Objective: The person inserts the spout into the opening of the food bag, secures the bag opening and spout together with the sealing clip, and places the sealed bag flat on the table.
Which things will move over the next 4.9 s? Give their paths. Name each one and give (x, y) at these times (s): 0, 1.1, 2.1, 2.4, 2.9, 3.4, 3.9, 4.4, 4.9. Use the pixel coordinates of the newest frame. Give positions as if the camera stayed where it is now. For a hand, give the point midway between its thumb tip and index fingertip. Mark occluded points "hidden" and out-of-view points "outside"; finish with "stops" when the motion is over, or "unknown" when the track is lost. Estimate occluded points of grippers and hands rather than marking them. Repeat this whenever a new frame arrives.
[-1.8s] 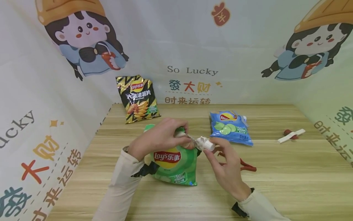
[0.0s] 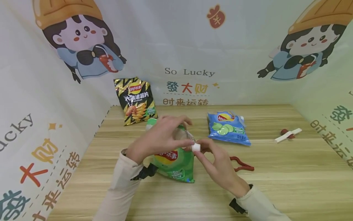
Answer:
white capped spout: (196, 147) (200, 145) (195, 137) (193, 135) (193, 134) (195, 134) (196, 137) stops
red sealing clip: (238, 164) (238, 164) (233, 163) (227, 156) (217, 150) (197, 141) (191, 139) stops
left hand: (187, 132) (191, 145) (187, 139) (185, 137) (185, 135) (186, 135) stops
right hand: (190, 145) (195, 142) (231, 166) (226, 161) (215, 154) (197, 151) (193, 146) (194, 145) (195, 143)

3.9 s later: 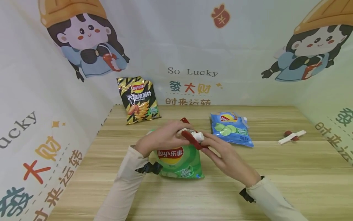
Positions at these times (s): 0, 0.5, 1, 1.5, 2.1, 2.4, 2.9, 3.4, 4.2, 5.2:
left hand: (190, 137) (189, 136) (191, 137) (192, 139) (193, 137) (191, 137) (193, 126) (188, 123) (192, 135) (188, 123)
right hand: (195, 146) (196, 145) (197, 143) (195, 141) (194, 136) (193, 137) (192, 138) stops

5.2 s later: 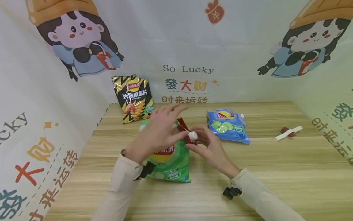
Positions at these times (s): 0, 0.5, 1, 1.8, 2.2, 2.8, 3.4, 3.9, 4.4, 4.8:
green Lay's chip bag: (167, 155) (168, 153) (171, 153) (170, 153) (171, 154) (169, 154) (169, 156) (168, 155) (174, 152) (177, 151)
white capped spout: (192, 136) (194, 135) (194, 137) (194, 135) (196, 134) (195, 136) (197, 139) (197, 139) (200, 137) (201, 137)
left hand: (184, 121) (177, 131) (185, 130) (184, 131) (187, 128) (186, 130) (185, 128) (180, 125) (185, 122) (186, 122)

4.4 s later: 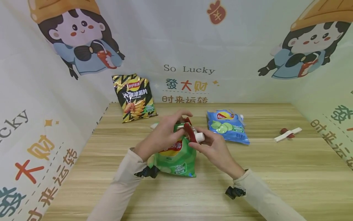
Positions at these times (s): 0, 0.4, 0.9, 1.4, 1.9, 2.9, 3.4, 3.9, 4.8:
green Lay's chip bag: (174, 152) (177, 151) (175, 152) (172, 157) (173, 156) (171, 158) (171, 158) (169, 156) (169, 155)
left hand: (185, 121) (186, 122) (186, 126) (188, 129) (188, 128) (188, 130) (184, 133) (183, 131) (184, 129)

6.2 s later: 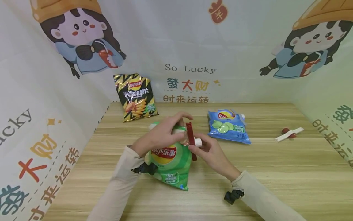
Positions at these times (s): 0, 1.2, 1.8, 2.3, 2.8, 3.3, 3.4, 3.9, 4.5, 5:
green Lay's chip bag: (169, 157) (174, 157) (175, 160) (176, 159) (173, 158) (175, 154) (175, 154) (175, 158) (180, 152) (181, 152)
white capped spout: (197, 142) (201, 142) (203, 144) (203, 144) (202, 142) (203, 139) (204, 137) (205, 140) (206, 133) (205, 133)
red sealing clip: (191, 141) (195, 139) (196, 141) (196, 140) (195, 140) (197, 137) (198, 137) (199, 139) (200, 132) (199, 131)
left hand: (185, 126) (188, 127) (191, 130) (190, 128) (190, 125) (172, 117) (167, 122) (166, 133) (165, 127) (167, 129)
right hand: (184, 138) (185, 139) (186, 140) (186, 139) (186, 139) (189, 136) (189, 135) (191, 137) (192, 134) (191, 131)

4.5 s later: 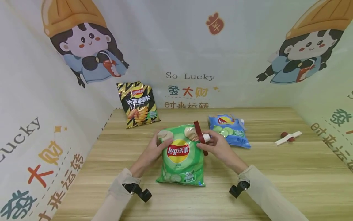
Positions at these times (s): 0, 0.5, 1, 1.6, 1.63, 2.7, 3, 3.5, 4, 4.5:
green Lay's chip bag: (181, 155) (182, 155) (183, 145) (187, 138) (188, 138) (185, 136) stops
white capped spout: (206, 138) (205, 137) (203, 127) hidden hidden (208, 126) stops
red sealing clip: (200, 136) (200, 136) (198, 126) (202, 120) (202, 121) (202, 124) stops
black and yellow chip bag: (138, 104) (138, 104) (138, 104) (138, 104) (138, 104) (138, 104) (138, 104) (138, 104) (138, 104) (135, 112)
left hand: (166, 131) (169, 134) (166, 124) (187, 149) (187, 149) (164, 131) (141, 121) (124, 117) (127, 116) (128, 122)
right hand: (192, 138) (192, 135) (191, 127) (196, 127) (197, 128) (200, 130) (172, 124) (150, 118) (144, 116) (147, 117)

